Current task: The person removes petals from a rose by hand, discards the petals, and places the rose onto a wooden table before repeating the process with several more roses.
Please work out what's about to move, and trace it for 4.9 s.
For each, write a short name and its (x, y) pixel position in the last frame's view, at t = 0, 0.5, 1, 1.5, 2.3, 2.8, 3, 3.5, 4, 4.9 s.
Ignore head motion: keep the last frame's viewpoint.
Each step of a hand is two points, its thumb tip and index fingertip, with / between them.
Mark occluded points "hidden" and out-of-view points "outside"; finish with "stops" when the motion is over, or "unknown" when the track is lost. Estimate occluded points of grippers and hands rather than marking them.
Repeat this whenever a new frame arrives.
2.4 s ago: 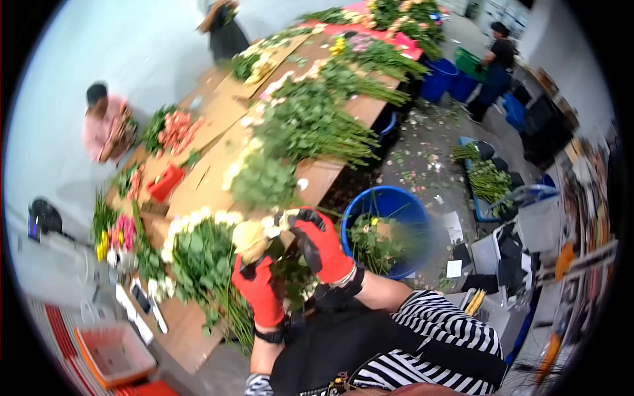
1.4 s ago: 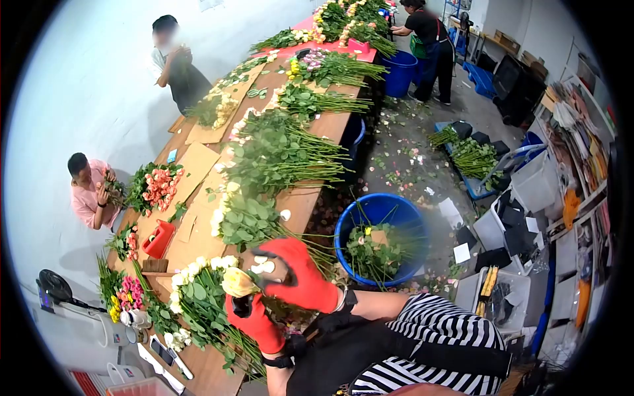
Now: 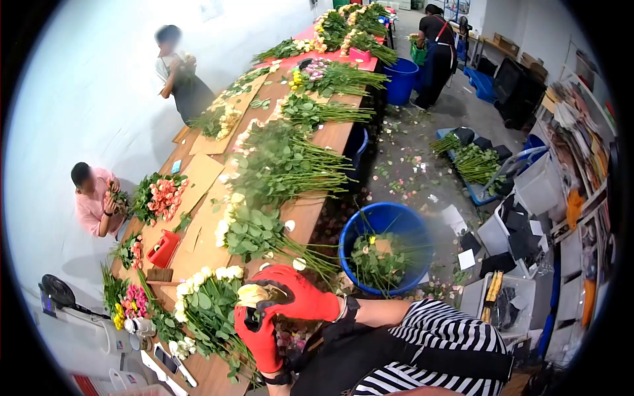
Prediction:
cream rose with leafy stem: (252, 295) (251, 297) (256, 298) (245, 296) (268, 293) (253, 294) (258, 293) (265, 296) (267, 297) (267, 287)
left hand: (267, 315)/(244, 306) (264, 315)/(243, 307) (274, 314)/(247, 306) (258, 317)/(239, 304) (282, 313)/(260, 304) (265, 312)/(248, 303) (270, 311)/(249, 302) (273, 315)/(256, 306) (275, 315)/(255, 308) (281, 307)/(258, 303)
right hand: (266, 310)/(254, 279) (266, 314)/(253, 281) (271, 313)/(259, 281) (322, 227)/(327, 179) (279, 312)/(264, 279) (285, 294)/(276, 254) (280, 303)/(268, 269) (281, 315)/(269, 280) (281, 315)/(268, 283) (297, 286)/(283, 270)

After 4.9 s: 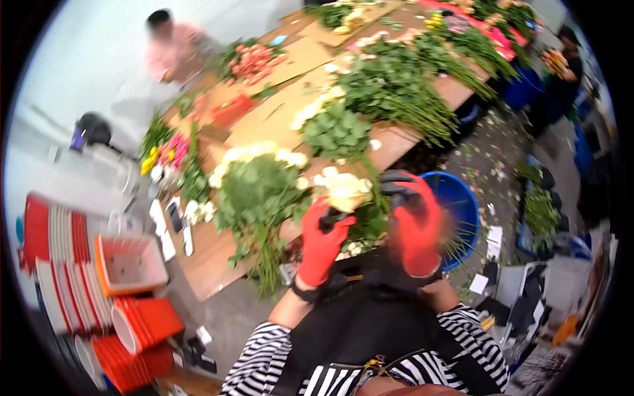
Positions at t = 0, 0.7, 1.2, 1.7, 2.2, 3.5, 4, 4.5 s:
cream rose with leafy stem: (346, 193) (352, 195) (346, 198) (335, 190) (356, 201) (293, 173) (293, 129) (318, 132)
left hand: (347, 222)/(327, 205) (351, 224)/(339, 205) (345, 216)/(325, 210) (340, 220)/(330, 201) (353, 226)/(337, 208) (294, 203)/(283, 192) (262, 178)/(252, 161) (275, 239)/(265, 227)
right hand: (393, 211)/(392, 186) (375, 214)/(377, 201) (360, 220)/(367, 198) (382, 223)/(379, 206) (371, 207)/(369, 185) (377, 224)/(377, 204) (374, 215)/(370, 201) (362, 179)/(368, 162)

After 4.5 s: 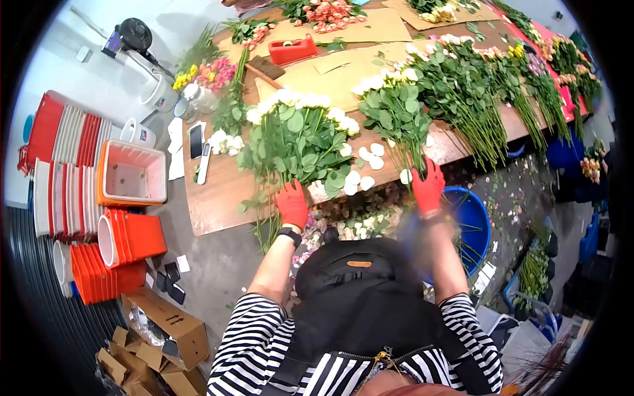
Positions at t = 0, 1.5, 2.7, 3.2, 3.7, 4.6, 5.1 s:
cream rose with leafy stem: hidden (350, 160) (361, 171) (384, 181) (388, 184) (391, 187) (383, 183)
left hand: (299, 198)/(294, 182) (344, 197)/(339, 173) (354, 209)/(345, 190) (366, 215)/(355, 187) (375, 218)/(365, 188) (378, 220)/(373, 194) (374, 211)/(359, 189)
right hand: (412, 171)/(425, 158) (377, 209)/(379, 181) (393, 212)/(412, 184) (404, 214)/(419, 190) (398, 221)/(424, 192) (403, 218)/(420, 197) (390, 224)/(414, 192)

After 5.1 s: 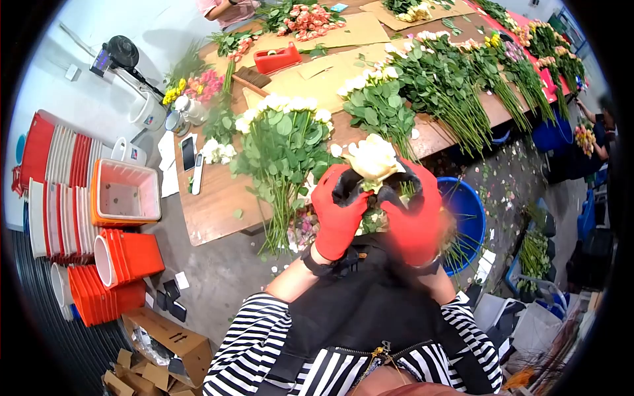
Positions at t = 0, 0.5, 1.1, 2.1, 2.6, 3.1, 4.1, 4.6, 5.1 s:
cream rose with leafy stem: (373, 161) (377, 165) (378, 166) (382, 176) (371, 189) (358, 166) (352, 193) (365, 160) (363, 162)
left hand: (368, 188)/(352, 169) (371, 194)/(357, 174) (368, 198)/(358, 172) (372, 201)/(380, 183) (368, 206)/(375, 181) (364, 195)/(368, 180) (362, 205)/(370, 195) (361, 188)/(362, 169) (358, 191)/(350, 169)
right hand: (384, 197)/(402, 164) (399, 182)/(404, 169) (401, 186)/(408, 149) (414, 181)/(417, 163) (406, 205)/(399, 152) (394, 191)/(388, 172) (383, 190)/(383, 172) (390, 191)/(404, 166) (404, 179)/(414, 152)

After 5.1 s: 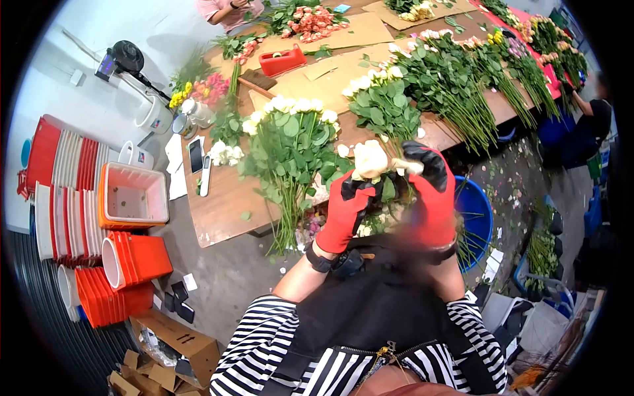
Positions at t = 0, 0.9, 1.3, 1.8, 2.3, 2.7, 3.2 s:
cream rose with leafy stem: (369, 160) (293, 123) (373, 104) hidden hidden hidden hidden
cream rose with leafy stem: hidden hidden hidden hidden (280, 128) (280, 131) (268, 108)
left hand: (364, 189)/(357, 168) (298, 145)/(293, 132) (309, 196)/(295, 178) (283, 191)/(265, 186) (292, 195)/(285, 190) (292, 196)/(282, 193) (299, 193)/(286, 185)
right hand: (410, 177)/(419, 150) (394, 206)/(391, 186) (411, 152)/(422, 140) (373, 186)/(376, 175) (354, 188)/(354, 180) (345, 186)/(345, 177) (314, 173)/(313, 159)

